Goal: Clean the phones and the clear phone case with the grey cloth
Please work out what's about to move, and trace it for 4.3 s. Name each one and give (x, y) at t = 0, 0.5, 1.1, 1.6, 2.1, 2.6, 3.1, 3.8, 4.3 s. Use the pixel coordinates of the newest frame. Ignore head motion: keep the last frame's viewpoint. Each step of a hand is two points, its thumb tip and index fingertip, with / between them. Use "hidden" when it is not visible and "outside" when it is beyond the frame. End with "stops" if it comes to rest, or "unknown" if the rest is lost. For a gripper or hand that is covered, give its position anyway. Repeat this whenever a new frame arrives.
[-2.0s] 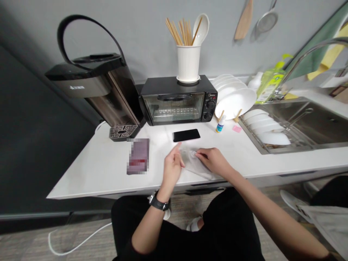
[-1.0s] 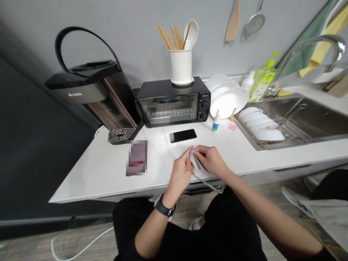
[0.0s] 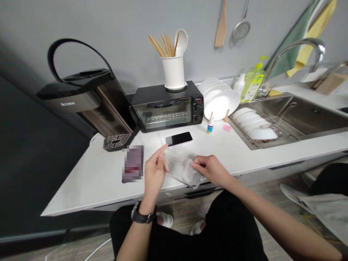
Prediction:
grey cloth: (190, 173) (194, 176) (200, 180) (191, 180) (192, 176) (191, 167) (192, 159) (196, 152) (179, 179)
clear phone case: (182, 169) (197, 185) (197, 187) (184, 163) (187, 168) (182, 184) (179, 172) (186, 160) (187, 157)
left hand: (173, 154)/(174, 148) (181, 161)/(183, 154) (184, 163)/(185, 155) (181, 167)/(182, 159) (182, 171)/(182, 160) (179, 174)/(180, 165) (181, 174)/(180, 166) (184, 173)/(184, 154) (180, 169)/(171, 144)
right hand: (189, 163)/(196, 170) (192, 163)/(194, 170) (193, 165)/(194, 171) (191, 166)/(193, 172) (193, 161)/(190, 168) (189, 161)/(193, 168) (191, 155)/(195, 161) (189, 158)/(186, 153) (176, 182)/(173, 165)

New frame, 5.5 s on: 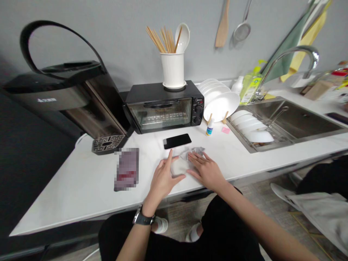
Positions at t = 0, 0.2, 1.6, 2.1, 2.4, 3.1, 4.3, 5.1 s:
grey cloth: (194, 155) (182, 169) (184, 165) (184, 163) (197, 156) (195, 157) (194, 166) (181, 169)
right hand: (184, 175)/(184, 159) (178, 195)/(177, 170) (177, 187)/(178, 165) (176, 186)/(178, 165) (185, 174)/(187, 157) (187, 175)/(186, 159) (189, 178)/(190, 160) (175, 195)/(177, 167)

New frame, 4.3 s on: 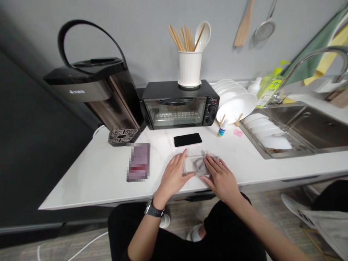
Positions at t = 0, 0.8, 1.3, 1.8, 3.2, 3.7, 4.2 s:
grey cloth: (203, 165) (191, 167) (193, 164) (197, 167) (190, 166) (190, 168) (192, 169)
right hand: (198, 176)/(200, 159) (183, 192)/(186, 164) (188, 194)/(188, 167) (195, 192)/(191, 173) (192, 185)/(185, 166) (185, 188)/(181, 169) (192, 194)/(185, 173)

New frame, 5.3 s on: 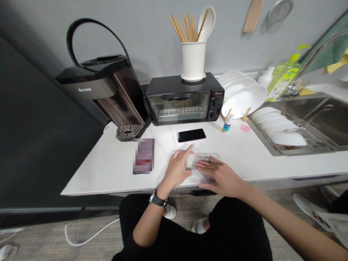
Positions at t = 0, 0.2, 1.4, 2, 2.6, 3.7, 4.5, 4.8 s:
grey cloth: (204, 165) (199, 158) (202, 160) (199, 160) (212, 161) (199, 160) (215, 165) (191, 162)
right hand: (200, 185)/(194, 166) (196, 174)/(190, 159) (203, 172)/(197, 158) (198, 177)/(191, 160) (212, 175)/(204, 160) (200, 171)/(196, 158) (213, 178)/(208, 163) (188, 179)/(183, 165)

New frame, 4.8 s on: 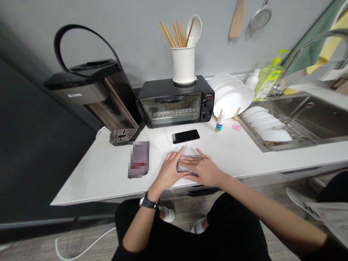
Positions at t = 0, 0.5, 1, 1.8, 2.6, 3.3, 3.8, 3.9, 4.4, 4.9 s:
grey cloth: (186, 163) (189, 165) (217, 156) (201, 146) (213, 157) (206, 162) (198, 154) (199, 149) (206, 176) (198, 161)
clear phone case: (192, 163) (195, 162) (187, 139) stops
lilac phone with black screen: (186, 136) (186, 136) (189, 137) (178, 150) (198, 157) (201, 163) (201, 163) (201, 163) (201, 163) (194, 158)
left hand: (191, 173)/(186, 147) (191, 172)/(189, 148) (184, 145)/(181, 133) (173, 160)/(168, 147) (187, 169)/(186, 153) (202, 162)/(200, 161) (200, 153)/(195, 151) (198, 155)/(195, 151) (196, 180)/(199, 174) (190, 174)/(184, 151)
right hand: (184, 180)/(178, 167) (191, 177)/(183, 174) (220, 148)/(212, 148) (198, 146)/(194, 147) (203, 153)/(206, 158) (208, 154)/(208, 161) (204, 152)/(203, 153) (206, 154)/(206, 152) (215, 169)/(211, 167) (208, 162)/(203, 155)

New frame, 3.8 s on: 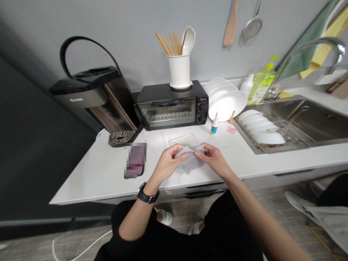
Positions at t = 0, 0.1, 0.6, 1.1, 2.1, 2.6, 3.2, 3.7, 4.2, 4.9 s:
grey cloth: (190, 156) (191, 151) (198, 177) (192, 162) (189, 161) (196, 162) (192, 157) (189, 157) (187, 159) (193, 166)
lilac phone with black screen: (190, 166) (190, 166) (190, 166) (187, 159) (183, 161) (182, 161) (183, 161) (184, 162) (184, 161) (188, 158)
left hand: (192, 154)/(189, 153) (190, 157)/(188, 152) (188, 180)/(192, 175) (184, 176)/(179, 152) (185, 174)/(177, 149) stops
right hand: (196, 153)/(197, 154) (198, 155)/(199, 154) (208, 170)/(204, 168) (202, 164)/(197, 157) (189, 168)/(191, 155) (194, 178)/(194, 157) (188, 173)/(192, 154) (184, 175)/(187, 155) (179, 177)/(182, 158) (189, 180)/(189, 163)

